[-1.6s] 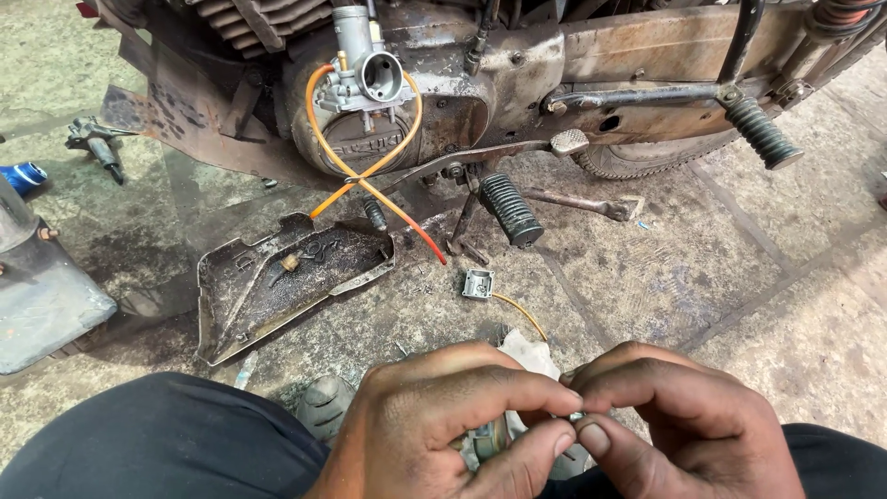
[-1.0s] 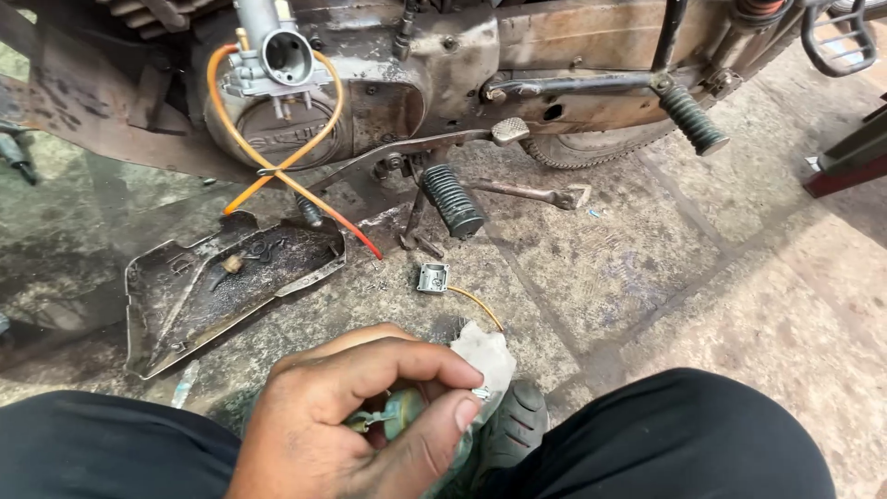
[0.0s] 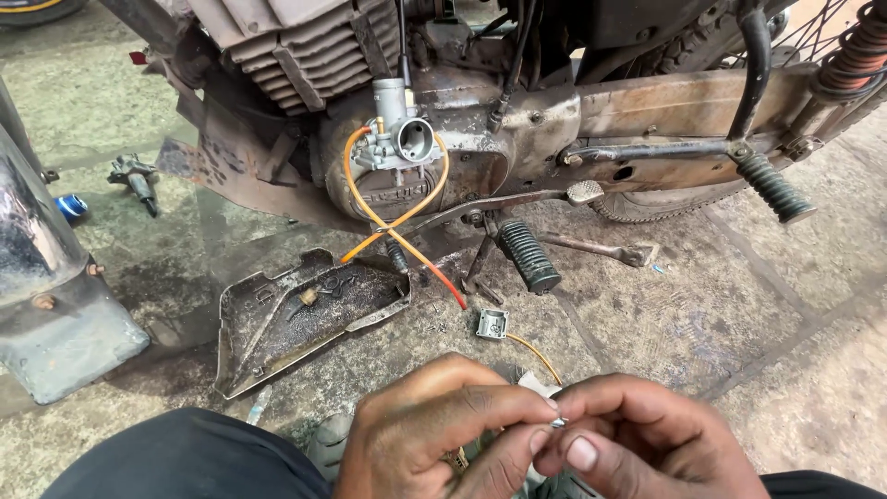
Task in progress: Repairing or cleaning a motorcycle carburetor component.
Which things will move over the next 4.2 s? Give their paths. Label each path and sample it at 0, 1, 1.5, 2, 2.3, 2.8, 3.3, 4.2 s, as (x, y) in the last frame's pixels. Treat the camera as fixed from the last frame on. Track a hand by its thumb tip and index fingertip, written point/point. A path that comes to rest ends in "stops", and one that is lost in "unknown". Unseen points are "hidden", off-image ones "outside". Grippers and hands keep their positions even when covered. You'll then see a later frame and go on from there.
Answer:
brass twin carburetor float: (471, 452) (473, 456) (472, 451) (473, 446) (459, 429) (485, 472) (488, 466) hidden
tiny metal float needle valve: (557, 423) (539, 433) (531, 433) (525, 436) (531, 436) (565, 444) (561, 443) (620, 402)
left hand: (541, 435)/(542, 412) (524, 432)/(523, 412) (515, 441)/(516, 416) (512, 446)/(514, 419) (502, 432)/(501, 404) (547, 462)/(552, 427) (551, 452)/(546, 432) (479, 393)/(466, 365)
right hand: (585, 442)/(564, 413) (548, 459)/(553, 431) (538, 451)/(547, 424) (544, 469)/(543, 429) (549, 460)/(548, 429) (589, 464)/(575, 447) (587, 457)/(576, 437) (636, 406)/(630, 393)

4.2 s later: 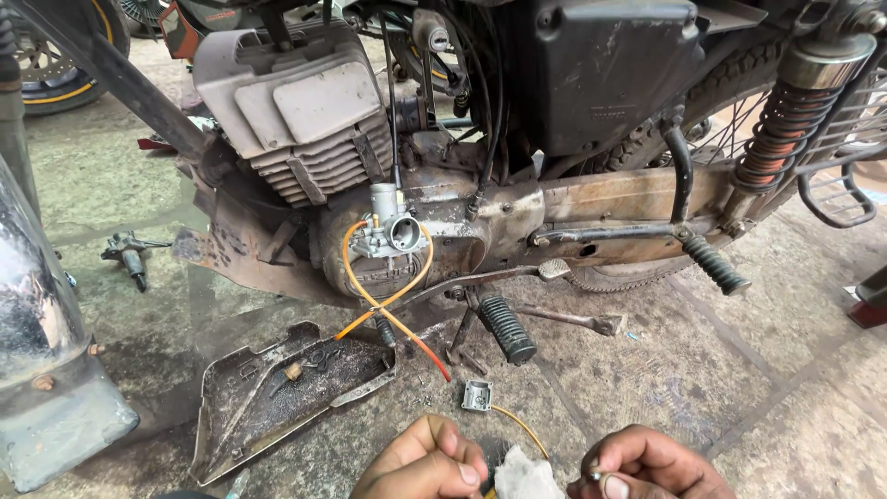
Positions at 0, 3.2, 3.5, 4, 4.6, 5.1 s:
brass twin carburetor float: hidden hidden (414, 310) (659, 397) (592, 353) (620, 350)
left hand: (461, 472)/(449, 443) (47, 311)/(82, 225) (410, 371)/(421, 259) (644, 459)/(737, 357) (568, 396)/(637, 295) (593, 364)/(658, 283)
right hand: (611, 478)/(605, 464) (523, 364)/(534, 359) (645, 301)/(660, 295) (692, 406)/(672, 359) (634, 368)/(634, 319) (638, 369)/(610, 351)

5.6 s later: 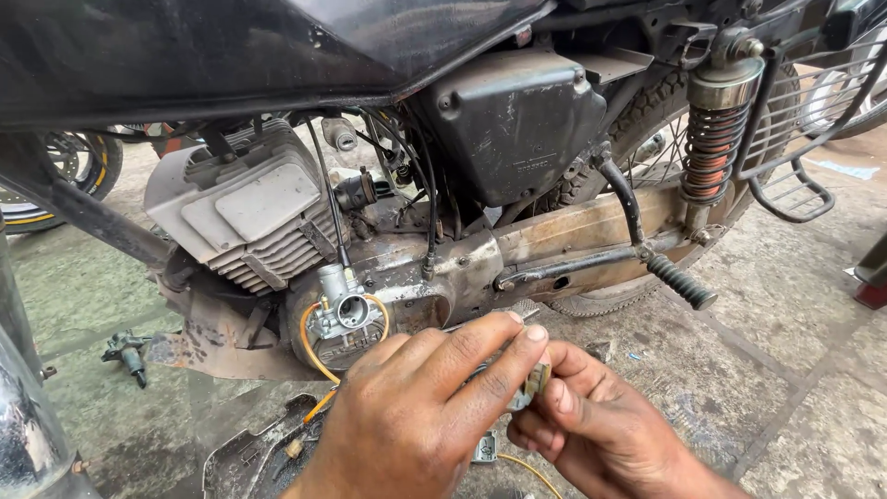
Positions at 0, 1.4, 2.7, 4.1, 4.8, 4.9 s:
brass twin carburetor float: (531, 384) (501, 384) (491, 370) (480, 401) (478, 384) (477, 383)
left hand: (496, 405)/(529, 332) (505, 427)/(503, 334) (471, 386)/(477, 328) (465, 398)/(472, 371) (459, 375)/(468, 352) (457, 375)/(463, 355)
right hand: (559, 389)/(525, 363) (534, 377)/(486, 354) (529, 378)/(482, 363) (508, 441)/(468, 394) (511, 411)/(469, 371) (509, 415)/(468, 374)

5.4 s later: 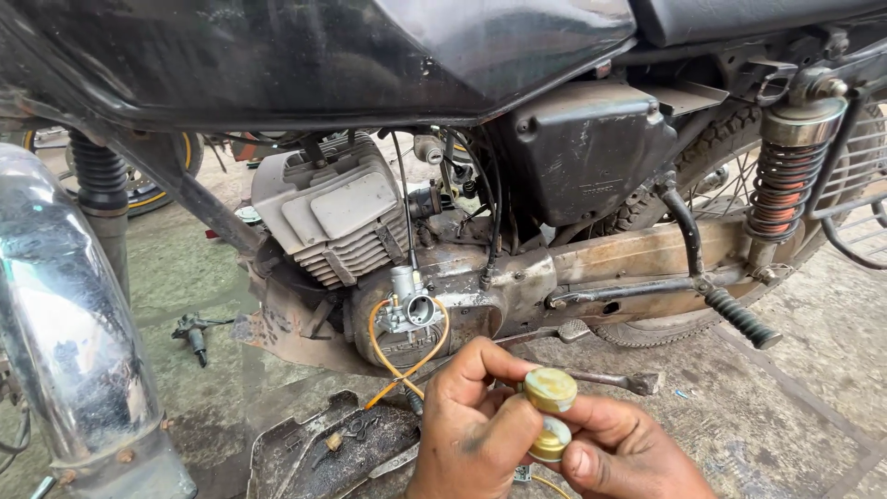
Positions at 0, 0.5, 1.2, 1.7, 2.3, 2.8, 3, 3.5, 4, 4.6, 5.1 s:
brass twin carburetor float: (549, 413) (536, 385) (563, 395) (584, 399) (585, 395) (594, 389) (587, 393) (576, 389) (569, 386) (571, 399) (539, 368)
tiny metal float needle valve: hidden hidden (539, 378) (557, 388) (560, 383) (570, 383) (565, 385) hidden hidden hidden hidden
left hand: (530, 400)/(531, 381) (523, 380)/(526, 359) (546, 391)/(542, 360) (552, 400)/(555, 373) (554, 395)/(559, 376) (559, 397)/(568, 378) (558, 400)/(565, 381) (550, 406)/(554, 384) (546, 408)/(551, 388) (536, 397)/(544, 388) (512, 370)/(518, 356)
right hand: (576, 447)/(526, 401) (562, 426)/(526, 375) (574, 405)/(546, 380) (574, 398)/(561, 380) (569, 396)/(555, 381) (578, 389)/(568, 383) (576, 388)/(568, 385) (565, 389)/(558, 392) (562, 392)/(558, 391) (561, 403)/(543, 388) (560, 403)/(528, 373)

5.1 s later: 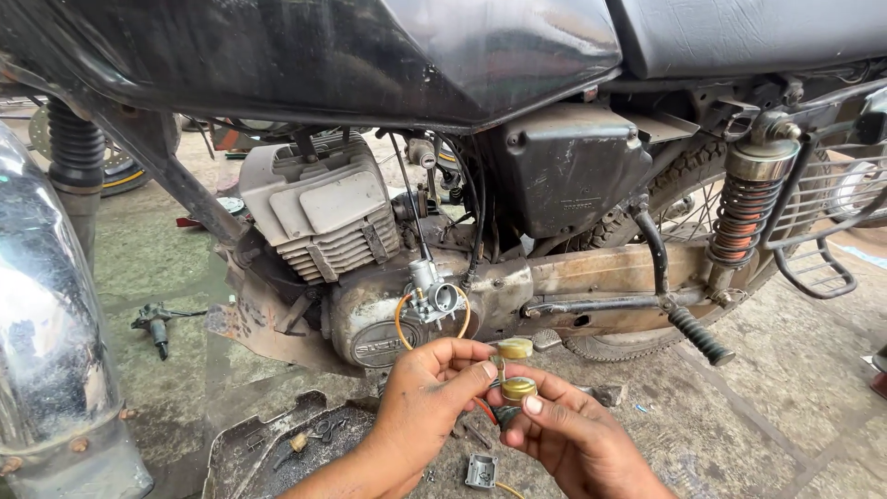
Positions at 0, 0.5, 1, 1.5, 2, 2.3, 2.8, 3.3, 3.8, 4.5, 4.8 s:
brass twin carburetor float: (514, 369) (542, 362) (546, 367) (525, 382) (531, 407) (529, 396) (524, 406) (522, 417) (521, 421) (515, 421) (520, 411)
left hand: (489, 369)/(495, 356) (516, 494)/outside (541, 426)/(553, 450) (495, 394)/(498, 366) (502, 399)/(506, 380) (490, 394)/(498, 378) (494, 409)/(502, 379) (506, 434)/(508, 392) (514, 446)/(495, 434) (503, 438)/(500, 428) (480, 399)/(501, 405)
right hand: (532, 402)/(502, 374) (569, 388)/(534, 372) (574, 390)/(540, 375) (548, 418)/(519, 385) (548, 422)/(522, 373) (535, 443)/(540, 358) (527, 457)/(538, 369) (520, 459)/(542, 384) (513, 469)/(540, 398) (508, 469)/(524, 387) (520, 458)/(533, 375)

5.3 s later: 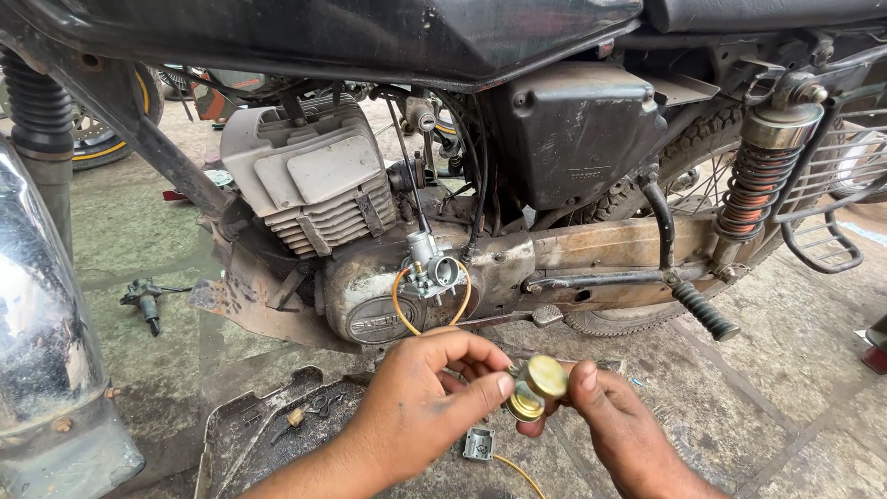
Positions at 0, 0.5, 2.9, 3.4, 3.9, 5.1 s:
brass twin carburetor float: (535, 387) (519, 378) hidden hidden hidden hidden
left hand: (511, 389)/(508, 378) (493, 368)/(498, 367) unknown
right hand: (581, 368)/(534, 395) (512, 435)/(532, 331) unknown

